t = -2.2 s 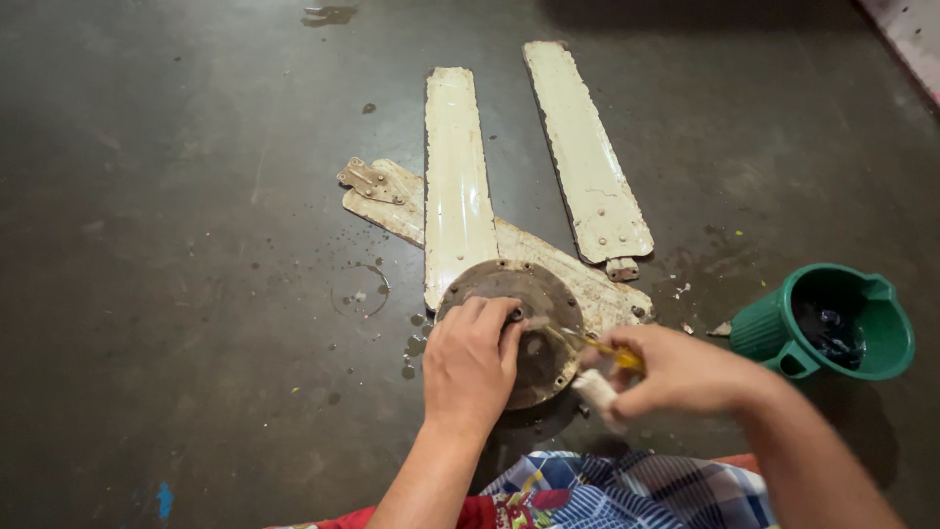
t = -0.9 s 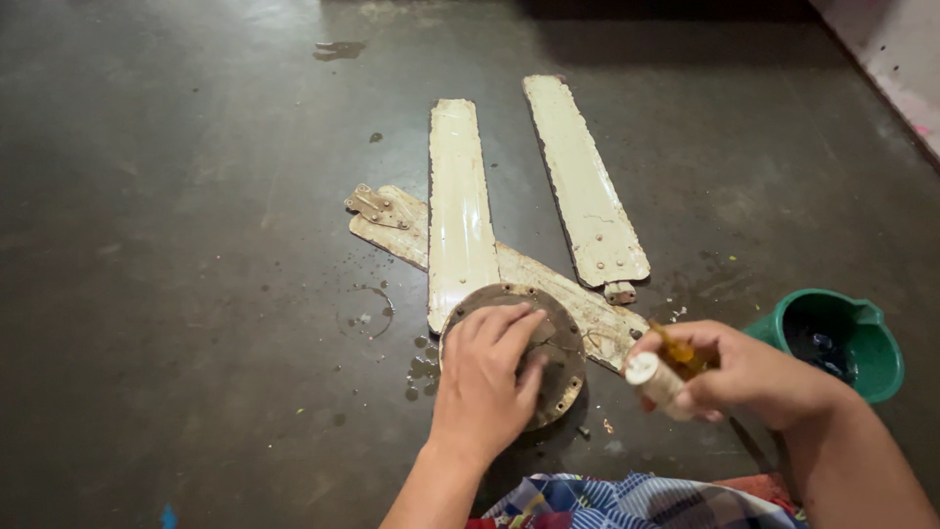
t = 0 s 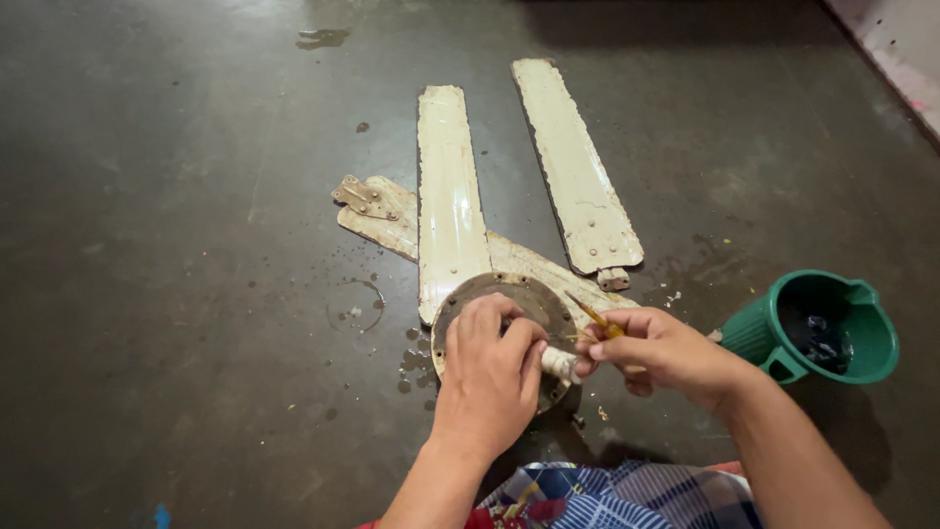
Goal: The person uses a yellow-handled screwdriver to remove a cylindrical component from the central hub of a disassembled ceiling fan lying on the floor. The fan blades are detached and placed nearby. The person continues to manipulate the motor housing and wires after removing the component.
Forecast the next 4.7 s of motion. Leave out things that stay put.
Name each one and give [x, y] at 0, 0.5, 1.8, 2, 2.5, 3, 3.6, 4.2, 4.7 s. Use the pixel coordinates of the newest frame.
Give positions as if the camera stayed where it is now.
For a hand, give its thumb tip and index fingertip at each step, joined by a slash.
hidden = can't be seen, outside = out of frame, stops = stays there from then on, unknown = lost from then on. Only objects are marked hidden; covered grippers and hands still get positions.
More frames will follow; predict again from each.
yellow-handled screwdriver: [605, 325] [586, 321] [660, 275] [649, 275] [597, 311] [671, 291] [649, 309] [582, 321] [558, 319]
white cylindrical capacitor: [561, 363] [560, 362] [565, 354] [537, 336] [528, 320] [637, 302] [628, 357] hidden hidden
left hand: [541, 348]/[535, 337] [539, 354]/[537, 346] [582, 365]/[562, 340] [548, 332]/[542, 327] [534, 315]/[526, 297] [493, 301]/[491, 283] [502, 344]/[489, 328] [482, 334]/[483, 320] [483, 332]/[484, 320]
right hand: [596, 351]/[584, 348] [577, 343]/[579, 357] [625, 272]/[611, 276] [625, 275]/[607, 277] [558, 331]/[549, 304] [635, 318]/[648, 302] [625, 340]/[642, 328] [570, 341]/[560, 333] [558, 330]/[548, 330]

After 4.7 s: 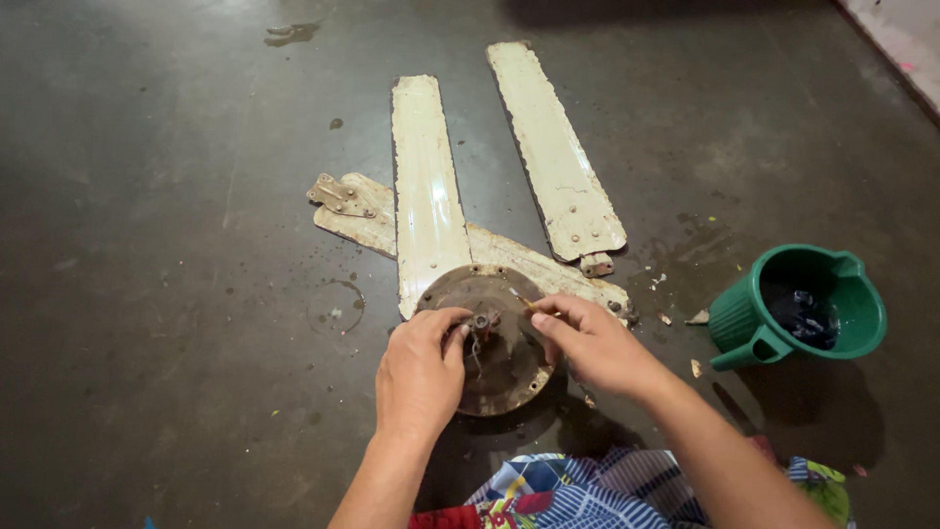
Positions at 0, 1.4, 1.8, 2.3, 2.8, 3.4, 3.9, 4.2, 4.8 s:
yellow-handled screwdriver: [540, 310] [551, 287] [675, 91] [663, 104] [656, 356] [570, 284] [522, 307] [514, 309] [592, 259]
right hand: [540, 322]/[531, 322] [548, 296]/[538, 272] [721, 58]/[692, 47] [667, 100]/[635, 76] [644, 372]/[648, 323] [568, 294]/[591, 245] [521, 326]/[529, 275] [516, 326]/[516, 278] [600, 261]/[627, 215]

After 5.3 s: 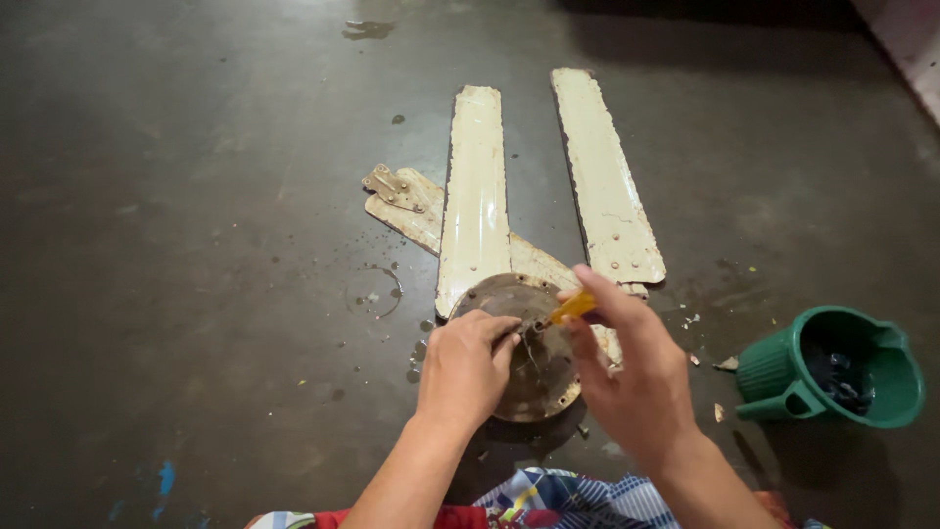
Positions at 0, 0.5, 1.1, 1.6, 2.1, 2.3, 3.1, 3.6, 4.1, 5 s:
yellow-handled screwdriver: [570, 307] [573, 309] [553, 311] [557, 312] [558, 311] [566, 309] [545, 322] [554, 313] [539, 313] [542, 322]
right hand: [570, 320]/[589, 265] [566, 322]/[579, 277] [558, 322]/[568, 274] [563, 321]/[573, 274] [561, 323]/[567, 273] [562, 320]/[576, 268] [554, 322]/[552, 287] [565, 310]/[563, 275] [557, 320]/[553, 283] [555, 327]/[552, 292]

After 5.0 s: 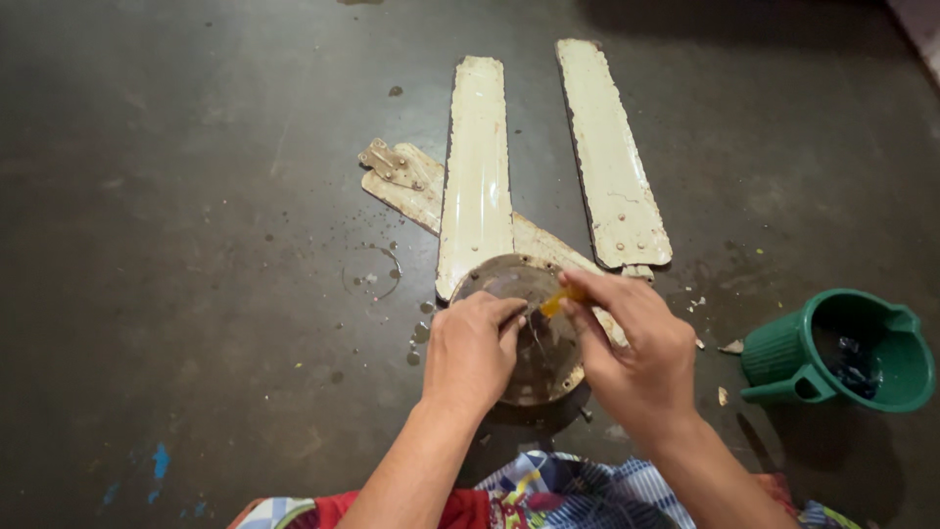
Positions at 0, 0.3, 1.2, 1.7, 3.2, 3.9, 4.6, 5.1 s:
yellow-handled screwdriver: [558, 301] [576, 293] [562, 293] [744, 253] [673, 308] hidden hidden [609, 333]
left hand: [519, 320]/[522, 304] [517, 320]/[521, 305] [516, 317]/[518, 303] [497, 298]/[494, 306] [480, 302]/[476, 303] [535, 341]/[534, 394] [568, 368]/[565, 432] [463, 273]/[458, 290]
right hand: [571, 307]/[570, 270] [596, 290]/[603, 252] [575, 299]/[577, 262] [800, 234]/[807, 234] [676, 273]/[672, 260] [639, 296]/[624, 286] [603, 324]/[587, 327] [586, 335]/[584, 327]

